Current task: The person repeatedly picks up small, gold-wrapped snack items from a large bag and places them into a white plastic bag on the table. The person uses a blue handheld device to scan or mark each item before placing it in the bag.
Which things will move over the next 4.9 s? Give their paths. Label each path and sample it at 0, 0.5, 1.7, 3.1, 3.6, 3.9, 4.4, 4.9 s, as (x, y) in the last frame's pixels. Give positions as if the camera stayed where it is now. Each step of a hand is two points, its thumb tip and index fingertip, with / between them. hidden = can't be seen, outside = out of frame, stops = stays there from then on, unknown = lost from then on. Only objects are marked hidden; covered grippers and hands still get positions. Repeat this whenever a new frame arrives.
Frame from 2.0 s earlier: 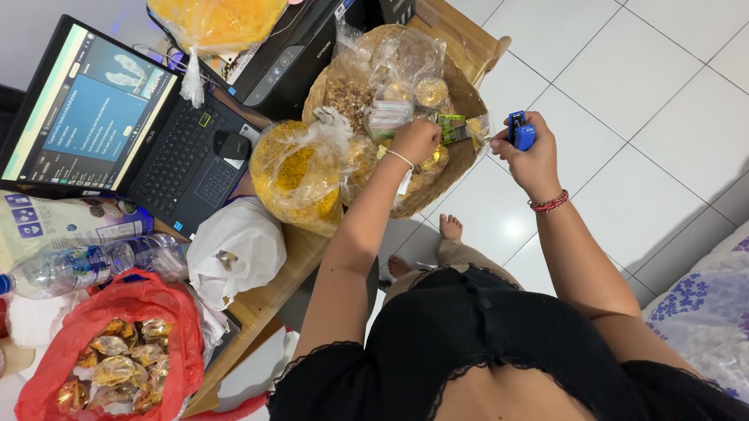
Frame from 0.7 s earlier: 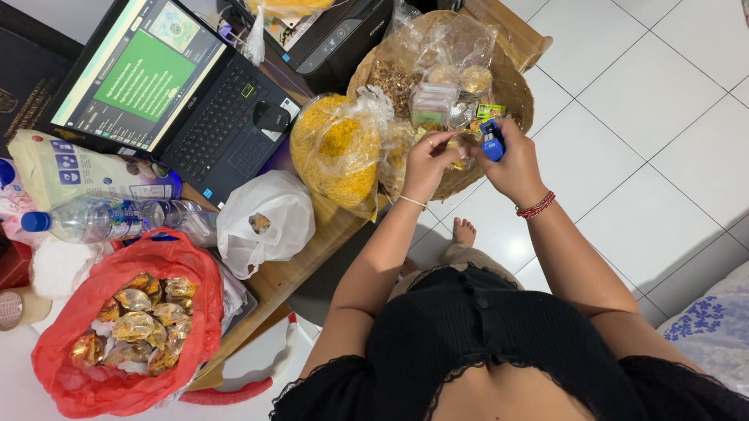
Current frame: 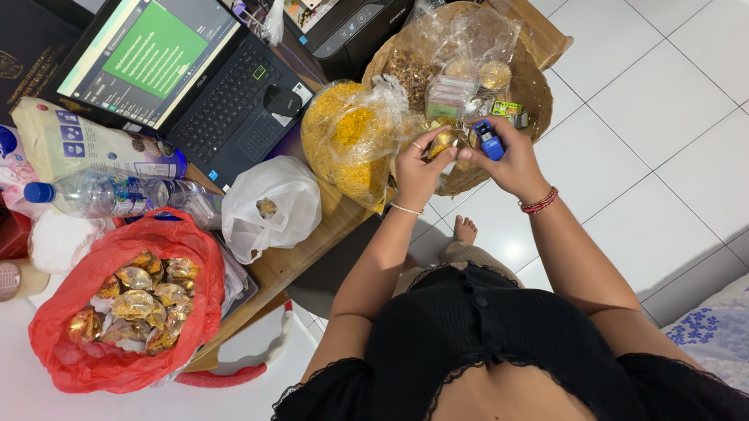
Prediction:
blue stapler: (488, 140) (453, 161) (437, 162) (266, 284) (256, 311) (292, 274) (337, 240) (291, 245)
small clear packet with gold contents: (446, 144) (429, 147) (411, 164) (225, 301) (120, 323) hidden hidden hidden
left hand: (454, 148)/(447, 126) (430, 157)/(427, 135) (416, 167)/(418, 149) (217, 310)/(213, 308) (125, 325)/(114, 328) (257, 231)/(258, 228) (265, 207)/(269, 204) (281, 254)/(267, 244)
right hand: (461, 153)/(472, 125) (435, 173)/(441, 147) (421, 184)/(428, 156) (261, 306)/(259, 282) (249, 334)/(256, 316) (283, 295)/(288, 271) (323, 255)/(332, 234) (277, 274)/(272, 246)

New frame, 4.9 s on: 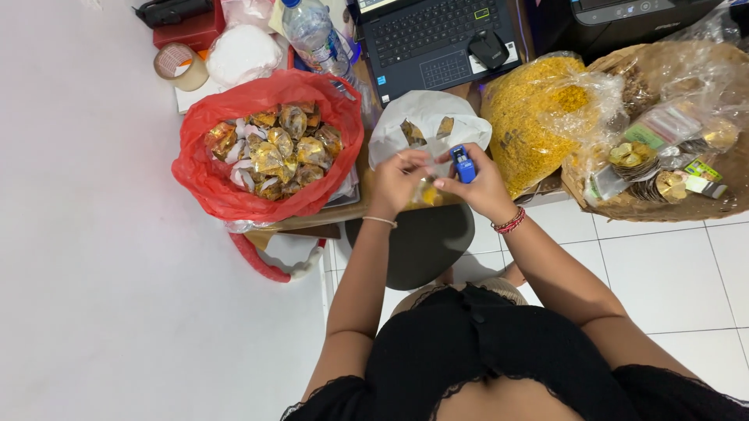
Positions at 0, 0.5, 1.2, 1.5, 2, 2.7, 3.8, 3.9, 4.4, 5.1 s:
blue stapler: (463, 164) (529, 163) outside outside outside (703, 175) (584, 151) (584, 152) (566, 163) (520, 157)
small clear packet with gold contents: (429, 185) (489, 174) (727, 208) outside outside (655, 168) (541, 160) (538, 154) (539, 161) (489, 163)
left hand: (432, 170)/(429, 154) (492, 169)/(490, 160) (647, 183)/(656, 176) (644, 194)/(646, 192) (652, 190)/(651, 188) (664, 166)/(656, 154) (546, 157)/(542, 142) (542, 154)/(539, 138) (544, 153)/(550, 138) (485, 155)/(488, 146)
right hand: (433, 182)/(443, 155) (501, 169)/(517, 150) (728, 209)/outside outside outside (667, 173)/(695, 162) (558, 158)/(572, 137) (554, 164)/(569, 127) (544, 171)/(555, 150) (498, 172)/(501, 142)

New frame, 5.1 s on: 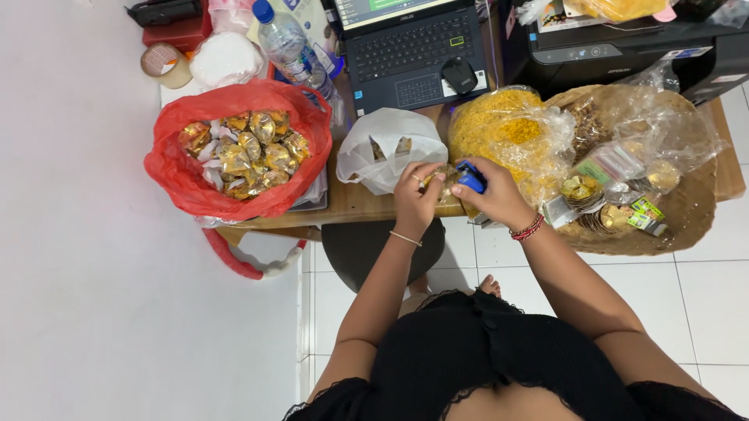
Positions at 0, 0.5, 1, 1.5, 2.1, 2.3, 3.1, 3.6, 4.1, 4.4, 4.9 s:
blue stapler: (470, 178) (447, 173) (434, 175) (439, 179) (424, 180) (413, 183) (347, 192) (334, 196) (357, 190) (413, 173) (481, 177)
small clear packet with gold contents: (442, 181) (426, 200) (417, 199) (414, 181) (406, 187) (396, 190) (274, 171) (228, 152) hidden hidden hidden
left hand: (439, 173)/(442, 165) (427, 193)/(426, 174) (413, 187)/(414, 181) (409, 171)/(411, 163) (406, 179)/(410, 172) (395, 182)/(399, 175) (265, 169)/(260, 166) (244, 150)/(234, 147) (278, 147)/(286, 152) (383, 149)/(375, 153) (399, 145)/(387, 134)
right hand: (449, 191)/(456, 162) (429, 190)/(431, 169) (422, 186)/(422, 169) (423, 191)/(425, 152) (411, 195)/(420, 178) (402, 195)/(410, 182) (328, 207)/(344, 191) (313, 212)/(330, 195) (336, 203)/(350, 186) (393, 176)/(409, 162) (466, 173)/(475, 170)

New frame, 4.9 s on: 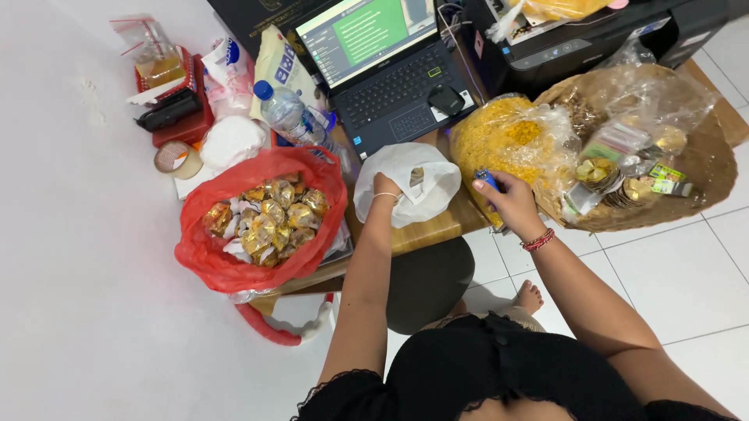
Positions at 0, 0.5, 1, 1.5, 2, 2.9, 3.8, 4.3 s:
blue stapler: (488, 181) (427, 195) (460, 204) (662, 148) (720, 155) (668, 150) (543, 182) (474, 210)
small clear packet with gold contents: hidden (395, 210) (441, 216) (626, 145) (677, 161) (633, 157) (518, 200) (455, 232)
left hand: (402, 174)/(387, 168) (379, 209)/(377, 206) (442, 212)/(439, 199) (558, 174)/(559, 190) (587, 165)/(576, 152) (596, 158)/(598, 146) (526, 193)/(509, 187) (456, 230)/(448, 218)
right hand: (473, 181)/(481, 177) (405, 213)/(409, 187) (455, 217)/(450, 195) (631, 156)/(647, 142) (687, 164)/(700, 149) (641, 164)/(645, 149) (531, 195)/(529, 180) (463, 226)/(460, 212)

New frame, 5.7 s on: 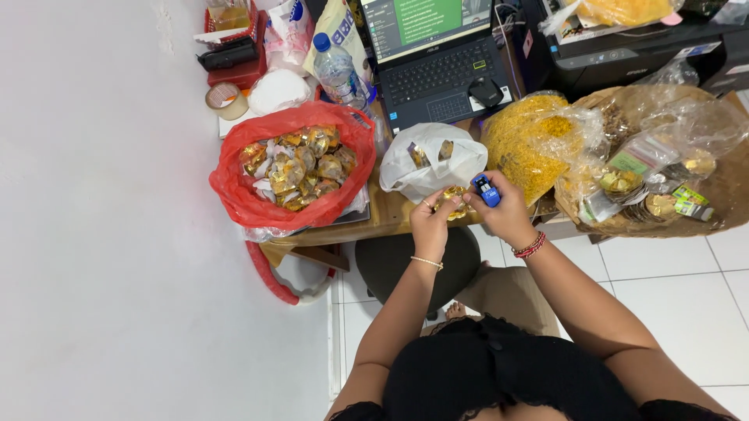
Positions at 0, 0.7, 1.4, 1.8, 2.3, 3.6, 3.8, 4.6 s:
blue stapler: (486, 191) (474, 166) (464, 188) (462, 191) (457, 179) (469, 177) (467, 177) (450, 180)
small clear packet with gold contents: (453, 203) (425, 173) (441, 186) (445, 189) (420, 190) (436, 193) (433, 191) (424, 180)
left hand: (459, 198)/(450, 187) (427, 170)/(424, 158) (441, 181)/(443, 169) (445, 186)/(448, 175) (423, 191)/(417, 175) (446, 193)/(434, 184) (441, 192)/(432, 182) (432, 178)/(427, 171)
right hand: (466, 197)/(472, 183) (454, 177)/(459, 154) (446, 202)/(453, 178) (448, 205)/(457, 188) (435, 195)/(444, 163) (447, 191)/(456, 173) (446, 193)/(453, 174) (432, 192)/(435, 173)

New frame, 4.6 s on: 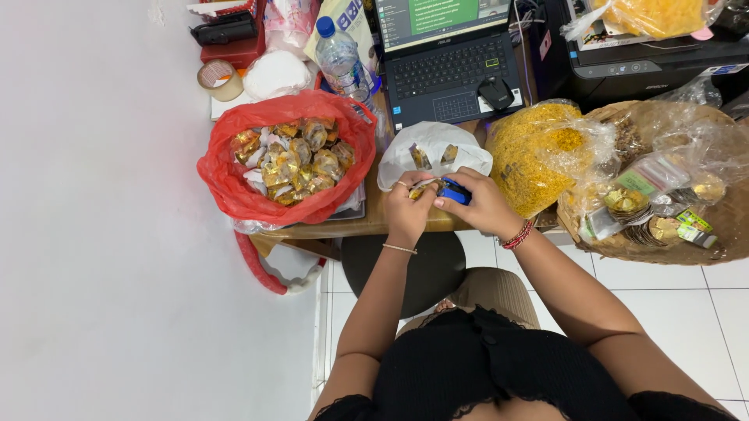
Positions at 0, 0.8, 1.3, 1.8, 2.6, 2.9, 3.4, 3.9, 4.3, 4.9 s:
blue stapler: (454, 192) (457, 180) (478, 171) (457, 182) (428, 124) (443, 113) (442, 100) (458, 132) (468, 152) (544, 179)
small clear packet with gold contents: (426, 188) (432, 177) (442, 174) (436, 180) (392, 177) (360, 177) (254, 148) hidden hidden hidden
left hand: (435, 187)/(430, 179) (445, 181)/(440, 162) (437, 172)/(434, 159) (442, 179)/(441, 168) (385, 171)/(387, 166) (350, 175)/(350, 172) (272, 146)/(256, 148) (347, 154)/(353, 171) (385, 177)/(390, 182) (408, 160)/(414, 151)
right hand: (434, 203)/(439, 182) (439, 186)/(449, 180) (457, 184)/(465, 149) (442, 198)/(448, 169) (412, 132)/(428, 123) (427, 115)/(456, 107) (425, 100)/(445, 97) (440, 130)/(454, 128) (451, 151)/(461, 151) (549, 155)/(538, 160)

